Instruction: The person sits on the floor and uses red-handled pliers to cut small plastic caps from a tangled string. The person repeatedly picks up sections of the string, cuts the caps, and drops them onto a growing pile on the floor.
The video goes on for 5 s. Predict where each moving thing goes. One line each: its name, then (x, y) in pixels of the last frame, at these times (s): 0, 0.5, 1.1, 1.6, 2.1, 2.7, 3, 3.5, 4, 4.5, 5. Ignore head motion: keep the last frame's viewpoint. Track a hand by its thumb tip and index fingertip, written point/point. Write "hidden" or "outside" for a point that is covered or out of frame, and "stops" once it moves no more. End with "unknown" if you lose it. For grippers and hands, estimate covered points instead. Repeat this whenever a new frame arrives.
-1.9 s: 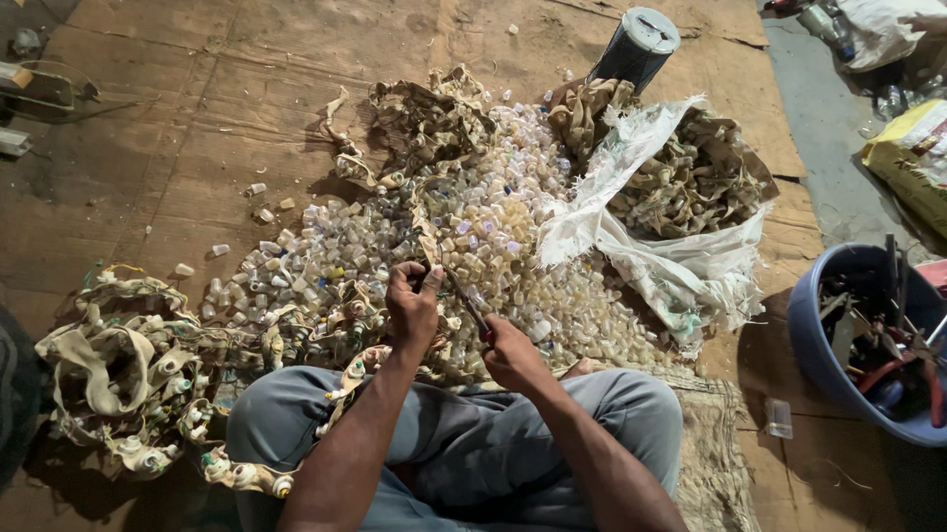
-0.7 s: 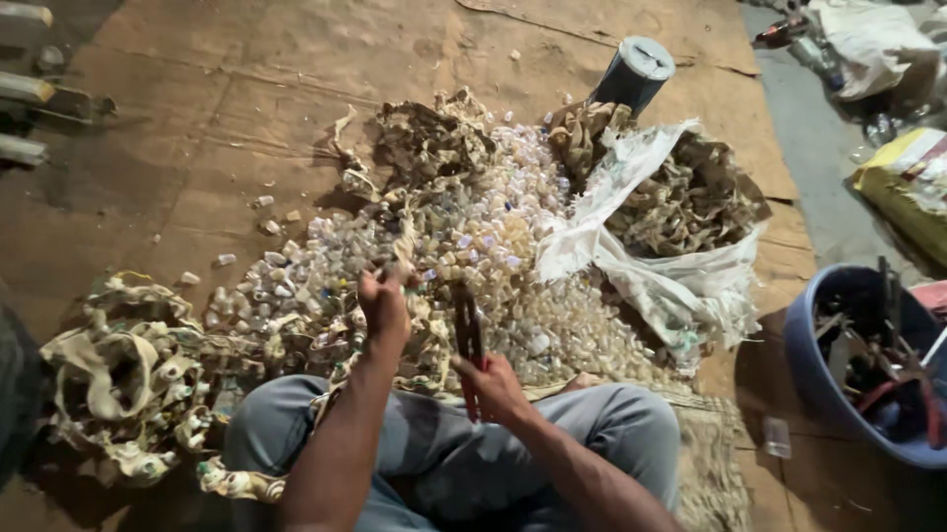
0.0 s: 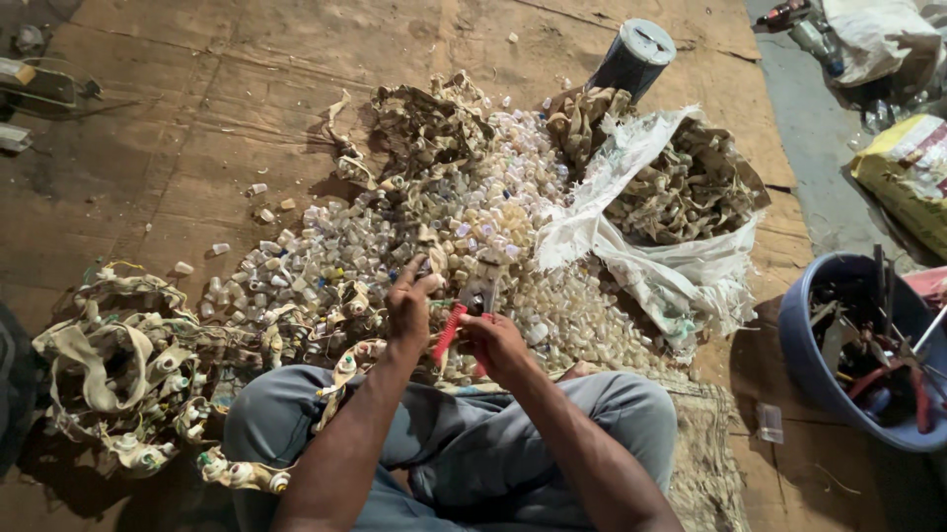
red-handled pliers: (473, 307) (505, 286) (506, 283) (511, 278) (485, 281) (505, 276) (482, 278) (473, 283) (498, 302) (480, 303) (520, 281)
long beige string with plastic caps: (428, 270) (459, 290) (464, 294) (461, 298) (460, 304) (446, 290) (448, 294) (449, 291) (433, 271) (408, 265) (431, 265)
left hand: (430, 279)/(428, 258) (453, 301)/(466, 281) (465, 307)/(470, 302) (453, 306)/(452, 297) (464, 310)/(472, 305) (446, 288)/(440, 287) (436, 290)/(441, 297) (457, 293)/(460, 289) (441, 275)/(441, 269) (409, 265)/(412, 262) (436, 272)/(434, 266)
right hand: (464, 311)/(456, 314) (480, 296)/(480, 296) (480, 295)/(490, 291) (491, 294)/(499, 284) (487, 307)/(488, 274) (488, 306)/(504, 276) (477, 310)/(485, 279) (469, 311)/(476, 281) (492, 310)/(490, 305) (478, 318)/(469, 323) (502, 325)/(497, 292)

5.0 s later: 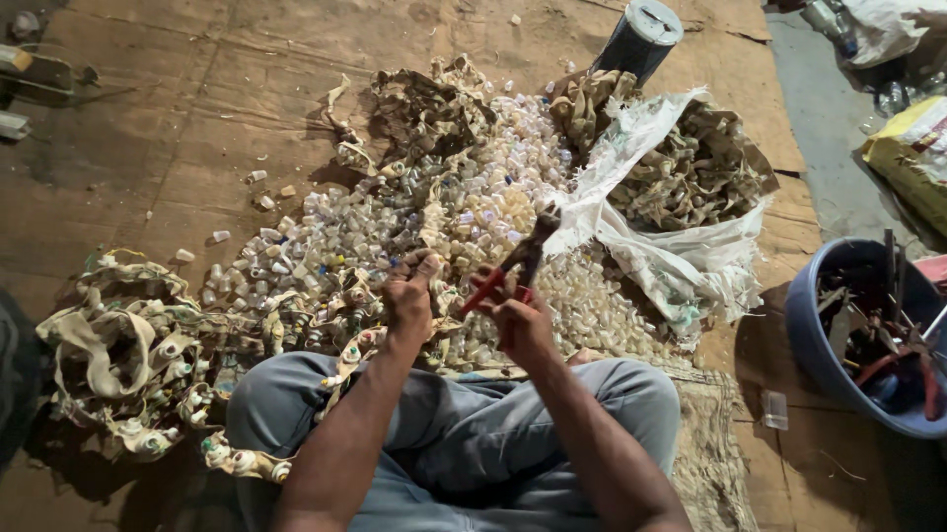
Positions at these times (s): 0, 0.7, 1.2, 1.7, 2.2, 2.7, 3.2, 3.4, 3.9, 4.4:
red-handled pliers: (518, 269) (469, 299) (468, 298) (463, 302) (474, 302) (496, 280) (506, 276) (505, 282) (511, 286) (491, 296)
long beige string with plastic caps: (428, 254) (427, 253) (429, 253) (427, 255) (427, 267) (454, 276) (463, 277) (462, 280) (444, 264) (415, 260)
left hand: (433, 261)/(431, 255) (434, 258)/(433, 254) (431, 262)/(431, 254) (426, 260)/(428, 252) (424, 268)/(430, 255) (458, 274)/(455, 277) (467, 283)/(451, 283) (474, 286)/(457, 282) (450, 268)/(437, 275) (414, 255)/(406, 272)
right hand: (500, 313)/(495, 280) (487, 338)/(483, 326) (488, 318)/(486, 314) (457, 324)/(462, 323) (464, 319)/(466, 327) (475, 297)/(485, 285) (484, 287)/(492, 284) (487, 288)/(488, 292) (513, 279)/(499, 288) (470, 296)/(467, 304)

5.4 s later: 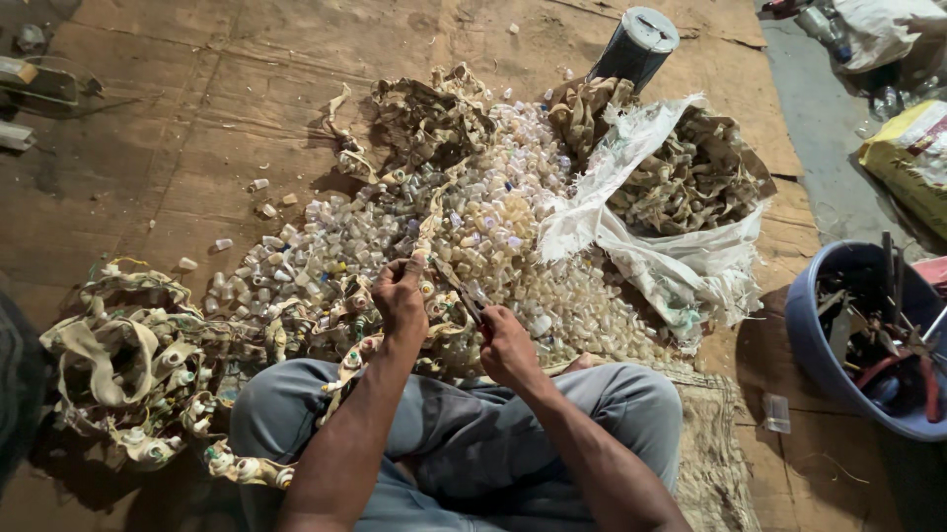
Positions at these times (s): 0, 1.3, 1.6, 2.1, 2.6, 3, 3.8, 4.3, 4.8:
red-handled pliers: (469, 300) (461, 312) (460, 312) (455, 313) (453, 314) (460, 314) (463, 313) (486, 329) (473, 301)
left hand: (416, 255)/(415, 263) (420, 251)/(411, 254) (426, 257)/(430, 252) (415, 257)/(423, 251) (424, 254)/(424, 250) (422, 256)/(419, 253) (425, 259)/(426, 256) (416, 266)/(417, 256) (430, 269)/(433, 259)
right hand: (489, 332)/(481, 322) (454, 335)/(463, 347) (453, 335)/(467, 345) (443, 338)/(450, 349) (457, 342)/(449, 343) (466, 335)/(467, 325) (458, 329)/(466, 340) (475, 340)/(483, 361) (464, 307)/(459, 313)

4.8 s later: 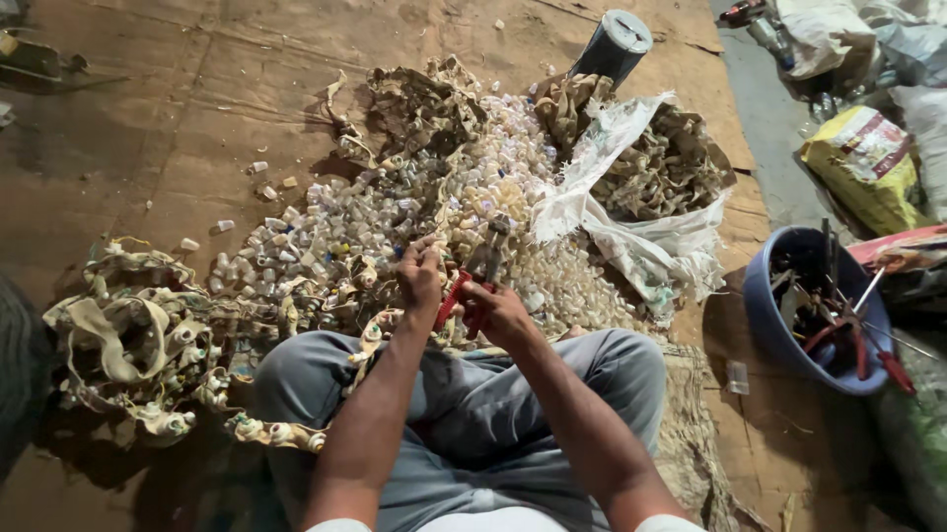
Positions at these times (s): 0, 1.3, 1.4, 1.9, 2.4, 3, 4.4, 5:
red-handled pliers: (476, 276) (484, 246) (482, 248) (474, 277) (475, 273) (478, 280) (481, 276) (510, 255)
right hand: (468, 282)/(463, 288) (495, 283)/(486, 267) (490, 280)/(475, 258) (499, 306)/(488, 268) (501, 305)/(490, 265) (497, 308)/(483, 270) (479, 293)/(490, 307) (501, 267)/(496, 272)

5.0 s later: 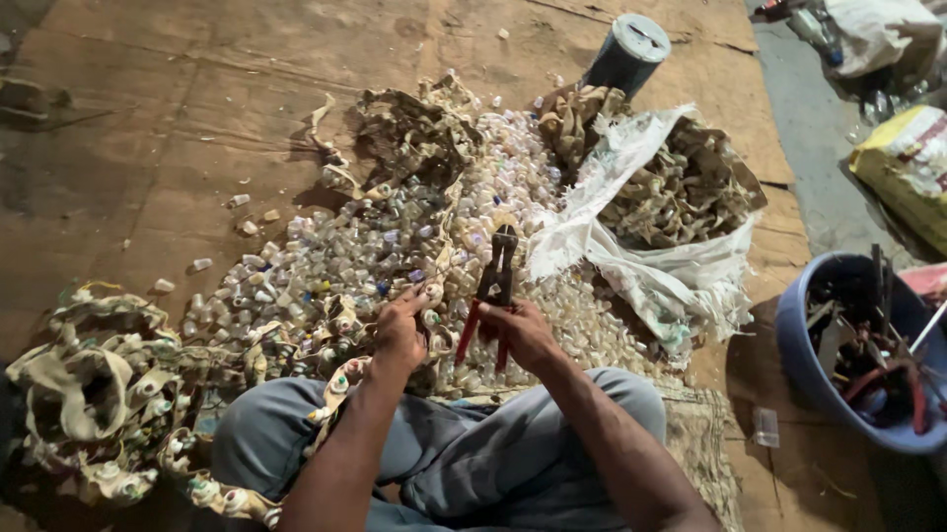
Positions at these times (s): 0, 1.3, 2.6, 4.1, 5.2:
red-handled pliers: (493, 293) (496, 279) (479, 298) (462, 311) (468, 324)
long beige string with plastic caps: (431, 290) (454, 291) (400, 277) (412, 284) (414, 282)
left hand: (423, 295)/(432, 282) (460, 301)/(454, 287) (404, 282)/(403, 276) (410, 277)/(411, 286) (410, 278)/(411, 283)
right hand: (483, 307)/(478, 311) (480, 301)/(484, 290) (460, 315)/(463, 316) (482, 333)/(478, 330) (462, 331)/(472, 354)

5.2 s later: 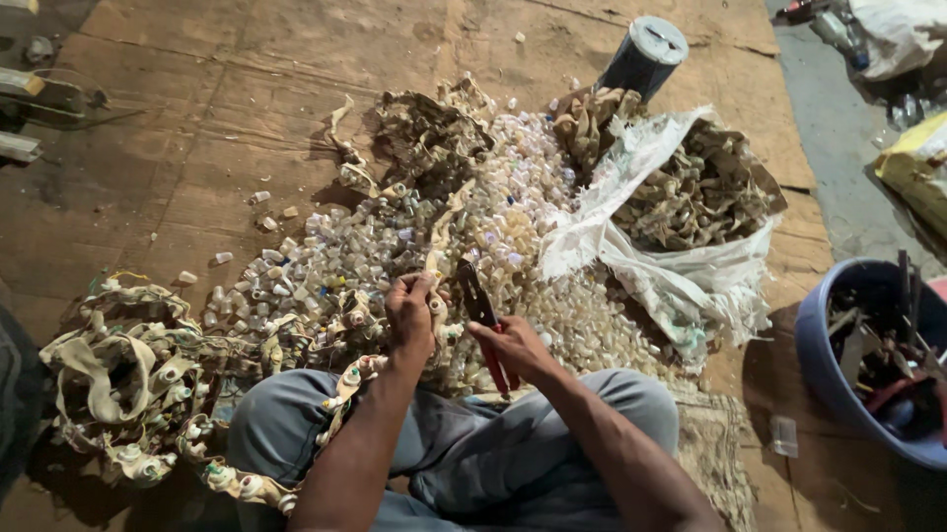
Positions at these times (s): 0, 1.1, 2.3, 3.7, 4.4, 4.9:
red-handled pliers: (482, 321) (485, 298) (520, 284) (475, 311) (505, 300) (485, 308)
long beige string with plastic caps: (431, 278) (462, 305) (431, 278) (435, 272) (446, 291) (395, 280)
left hand: (428, 274)/(428, 279) (458, 307)/(464, 310) (429, 278)/(427, 278) (436, 277)/(431, 274) (447, 296)/(443, 293) (395, 277)/(390, 274)
right hand: (476, 328)/(485, 351) (479, 321)/(474, 319) (510, 294)/(507, 298) (480, 334)/(480, 342) (492, 296)/(476, 311) (473, 319)/(466, 328)

